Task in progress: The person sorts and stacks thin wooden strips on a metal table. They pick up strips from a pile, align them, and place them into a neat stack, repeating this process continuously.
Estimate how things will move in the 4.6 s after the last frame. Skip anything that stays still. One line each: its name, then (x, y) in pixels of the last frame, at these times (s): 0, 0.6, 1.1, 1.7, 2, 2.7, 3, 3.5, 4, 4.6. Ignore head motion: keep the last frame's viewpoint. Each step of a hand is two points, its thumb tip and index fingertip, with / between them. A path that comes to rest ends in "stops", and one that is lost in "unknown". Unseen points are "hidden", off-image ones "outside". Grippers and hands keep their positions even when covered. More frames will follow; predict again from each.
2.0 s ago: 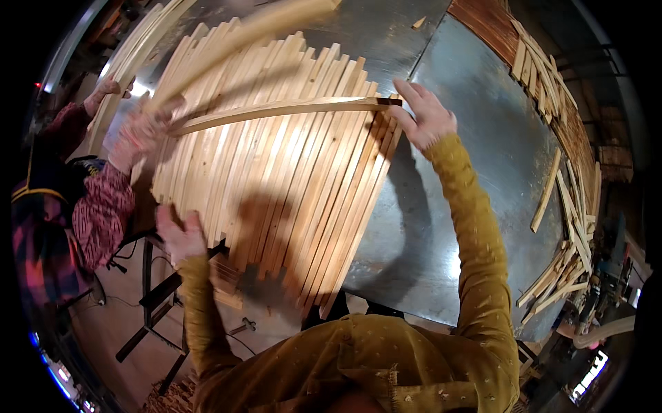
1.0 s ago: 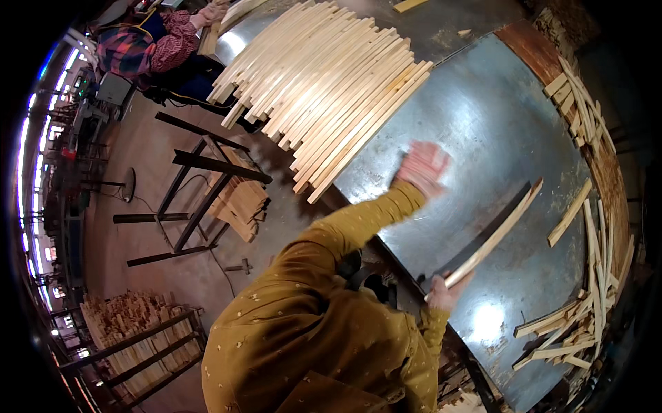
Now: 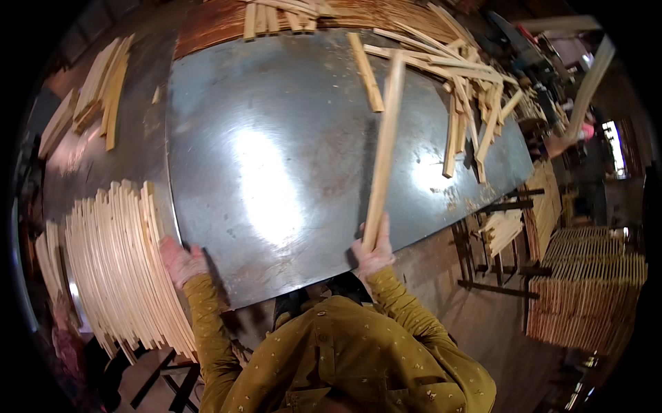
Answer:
curved wooden strip with dark tip: (385, 150) (427, 150) (356, 151) (406, 174) (504, 235) (501, 259) hidden hidden hidden hidden
rough orange-tan wooden strip: (366, 70) (366, 70) (366, 70) (366, 70) (366, 70) (361, 79) (359, 83) (356, 89) (332, 108) (341, 101)
pale curved wooden strip: hidden hidden hidden hidden (406, 94) (406, 94) (406, 94) (406, 94) (368, 87) (339, 123)
pale curved wooden strip: hidden hidden hidden hidden hidden hidden hidden (338, 67) (338, 67) (354, 72)
left hand: (197, 242)/(169, 231) (209, 247)/(185, 236) (191, 245)/(175, 242) (175, 264)/(159, 240) (197, 234)/(174, 222) (381, 147)/(362, 138) (420, 182)/(402, 173) (324, 148)/(295, 129) (325, 170)/(333, 167) (340, 160)/(352, 160)
right hand: (361, 242)/(387, 215) (405, 226)/(424, 202) (358, 234)/(368, 202) (380, 254)/(400, 230) (463, 261)/(475, 261) (490, 267)/(486, 271) (501, 254)/(501, 252) (454, 142)/(457, 125) (410, 116)/(403, 112) (373, 111)/(380, 89)

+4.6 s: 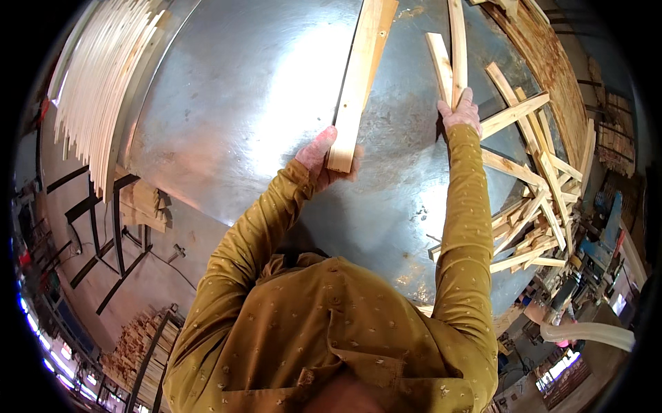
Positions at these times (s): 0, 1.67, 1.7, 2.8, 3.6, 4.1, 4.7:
rough orange-tan wooden strip: (376, 57) (208, 132) (210, 134) (488, 347) (436, 333) hidden hidden
pale curved wooden strip: (357, 83) (401, 89) (403, 91) (397, 137) (396, 155) (396, 169) (325, 128)
pale curved wooden strip: (458, 52) (419, 69) (421, 71) (392, 92) (392, 92) (392, 92) (408, 87)
left hand: (331, 125)/(355, 134) (223, 137)/(189, 117) (228, 139)/(193, 119) (405, 149)/(381, 116) (447, 181)/(442, 162) (373, 192)/(371, 186) (316, 189)/(307, 170)
right hand: (438, 104)/(467, 91) (393, 154)/(418, 124) (395, 154)/(420, 125) (441, 322)/(447, 325) (407, 323)/(406, 321) (450, 308)/(464, 302) (401, 177)/(412, 157)

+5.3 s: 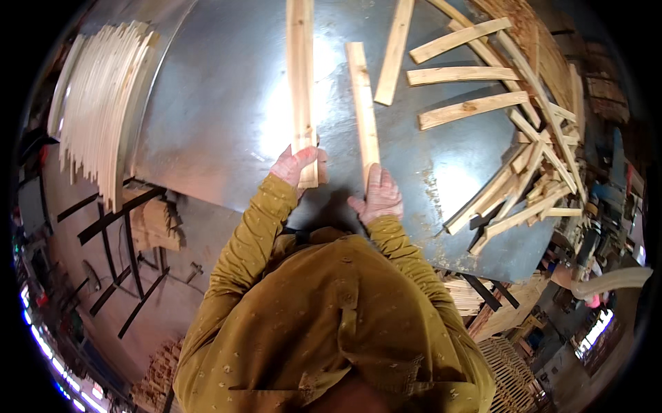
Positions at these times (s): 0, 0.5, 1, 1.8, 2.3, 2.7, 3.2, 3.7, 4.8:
pale curved wooden strip: (302, 93) (287, 76) (288, 74) (359, 85) (296, 66) (278, 73) (277, 66) (261, 91) (261, 91)
pale curved wooden strip: (297, 83) (284, 82) (278, 85) hidden hidden hidden hidden hidden hidden
pale curved wooden strip: (365, 119) (293, 85) (285, 86) hidden hidden hidden hidden hidden hidden
pale curved wooden strip: (396, 46) (414, 17) (313, 78) hidden hidden hidden hidden hidden hidden
pale curved wooden strip: hidden (561, 135) (561, 135) (491, 128) (333, 67) (300, 78) (289, 76) (285, 99) (285, 99)
wooden strip with dark blemish: hidden hidden (540, 169) (540, 170) (542, 168) (431, 137) hidden hidden hidden
tan curved wooden strip: (459, 38) (459, 38) (459, 38) (459, 38) (459, 38) (459, 38) (459, 38) (459, 38) (408, 81)
tan curved wooden strip: (462, 74) (462, 74) (462, 74) (462, 74) (462, 74) (462, 74) (462, 74) (462, 74) (469, 92)
pale curved wooden strip: hidden (519, 73) (519, 73) (519, 73) (519, 73) (519, 73) (519, 73) (518, 86) (398, 76)
left hand: (316, 148)/(319, 142) (294, 168)/(267, 147) (287, 174)/(248, 147) (431, 150)/(420, 137) (293, 145)/(275, 133) (286, 159)/(247, 136) (280, 159)/(250, 129) (320, 139)/(302, 104) (395, 114)/(406, 119)
right hand: (360, 186)/(380, 158) (358, 80)/(386, 63) (435, 96)/(443, 95) (505, 177)/(527, 183) (513, 176)/(505, 167) (409, 228)/(398, 202) (501, 16)/(517, 27) (513, 112)/(497, 103) (451, 90)/(483, 97)

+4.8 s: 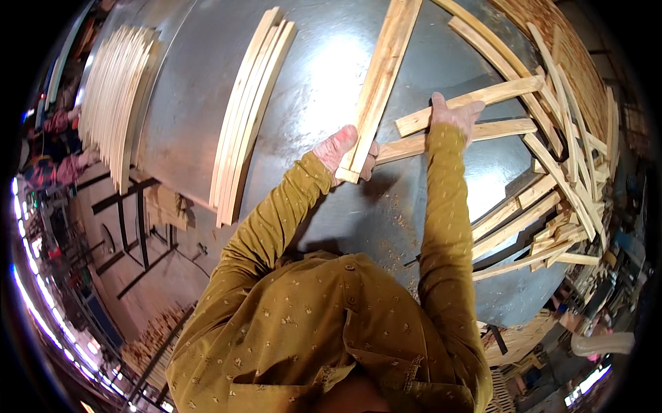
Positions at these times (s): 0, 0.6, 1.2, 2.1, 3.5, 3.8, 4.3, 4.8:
tan curved wooden strip: (381, 88) (288, 113) (269, 108) (275, 125) hidden hidden hidden hidden
tan curved wooden strip: (471, 102) (309, 124) (284, 115) (289, 131) hidden hidden hidden hidden
wooden strip with dark knot: (455, 137) (455, 137) (455, 137) (455, 137) (205, 84) (201, 95) (194, 107) (194, 107)
pale curved wooden strip: (372, 83) (283, 113) (263, 106) (266, 125) hidden hidden hidden hidden
pale curved wooden strip: hidden hidden (248, 89) (203, 106) (201, 107) (202, 97) (185, 108) (185, 108)
pale curved wooden strip: hidden hidden hidden hidden (456, 32) (456, 32) (456, 37) (369, 66)
left hand: (349, 129)/(373, 133) (260, 194)/(245, 181) (261, 189)/(221, 169) (196, 175)/(178, 165) (187, 168)/(185, 166) (191, 174)/(182, 160) (217, 145)/(196, 132) (372, 112)/(379, 114)
right hand: (443, 99)/(487, 109) (289, 165)/(320, 140) (288, 20)/(294, 10) (492, 130)/(507, 102) (210, 92)/(211, 93) (193, 126)/(194, 122) (484, 79)/(497, 70) (507, 79)/(521, 72)

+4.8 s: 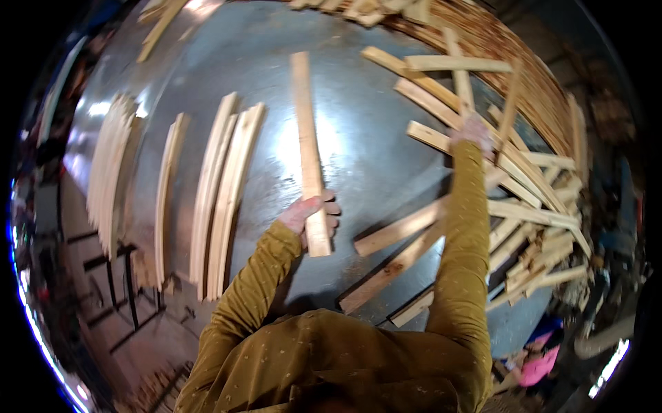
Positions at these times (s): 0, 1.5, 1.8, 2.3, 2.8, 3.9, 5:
pale knotted wooden strip: (463, 88) (171, 257) (178, 200) (162, 215) (163, 219) (163, 219) hidden
tan knotted wooden strip: (419, 220) (419, 220) (411, 219) (312, 159) (289, 199) hidden hidden
pale flat wooden strip: (458, 64) (458, 64) (458, 64) (458, 64) (453, 96) (262, 193) (151, 85)
pale curved wooden strip: (471, 157) (471, 157) (471, 157) (471, 157) (471, 157) (471, 157) (462, 196)
left hand: (316, 200)/(325, 197) (166, 263)/(146, 240) (173, 245)/(160, 232) (193, 226)/(173, 200) (287, 228)/(299, 232) (256, 268)/(263, 251) (149, 141)/(150, 147)
right hand: (449, 126)/(464, 113) (246, 256)/(237, 234) (384, 227)/(372, 189) (306, 204)/(314, 145) (404, 107)/(443, 113) (274, 262)/(281, 232) (437, 209)/(445, 178)

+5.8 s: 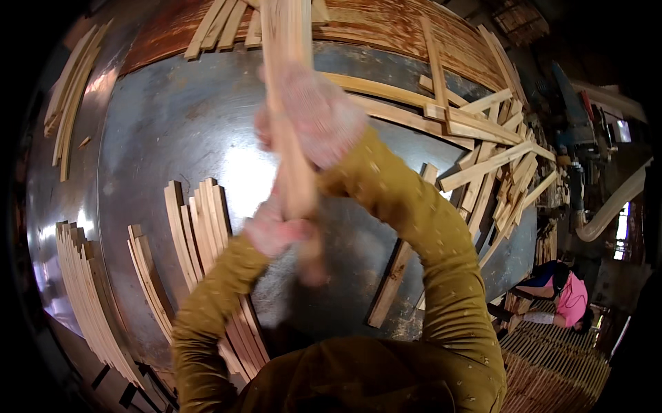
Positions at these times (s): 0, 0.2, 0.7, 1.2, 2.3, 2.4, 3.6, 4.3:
pale curved wooden strip: (292, 145) (320, 163) (301, 254) (287, 272) hidden hidden hidden hidden
yellowish wooden strip: (383, 91) (383, 91) (349, 156) (464, 165) (357, 247) (355, 246) (260, 284) (260, 284)
pinkish pale wooden strip: (398, 117) (398, 117) (381, 166) (459, 226) (270, 265) (267, 262) hidden hidden
wide knotty wooden strip: (398, 258) (398, 258) (398, 258) (398, 258) (398, 258) (398, 258) (339, 251) (323, 247)
reddish tan wooden strip: (437, 72) (437, 72) (437, 72) (437, 72) (437, 72) (437, 72) (437, 72) (424, 142)
left hand: (302, 212)/(291, 177) (344, 211)/(348, 206) (264, 257)/(296, 232) (283, 270)/(283, 268) (291, 307)/(282, 305) (287, 308)/(273, 307) (349, 291)/(333, 275) (349, 290)/(348, 276)
right hand: (292, 90)/(283, 87) (348, 84)/(368, 53) (423, 167)/(411, 132) (488, 178)/(440, 146) (370, 253)/(348, 257) (368, 254)/(346, 258) (400, 200)/(407, 173) (407, 212)/(403, 201)

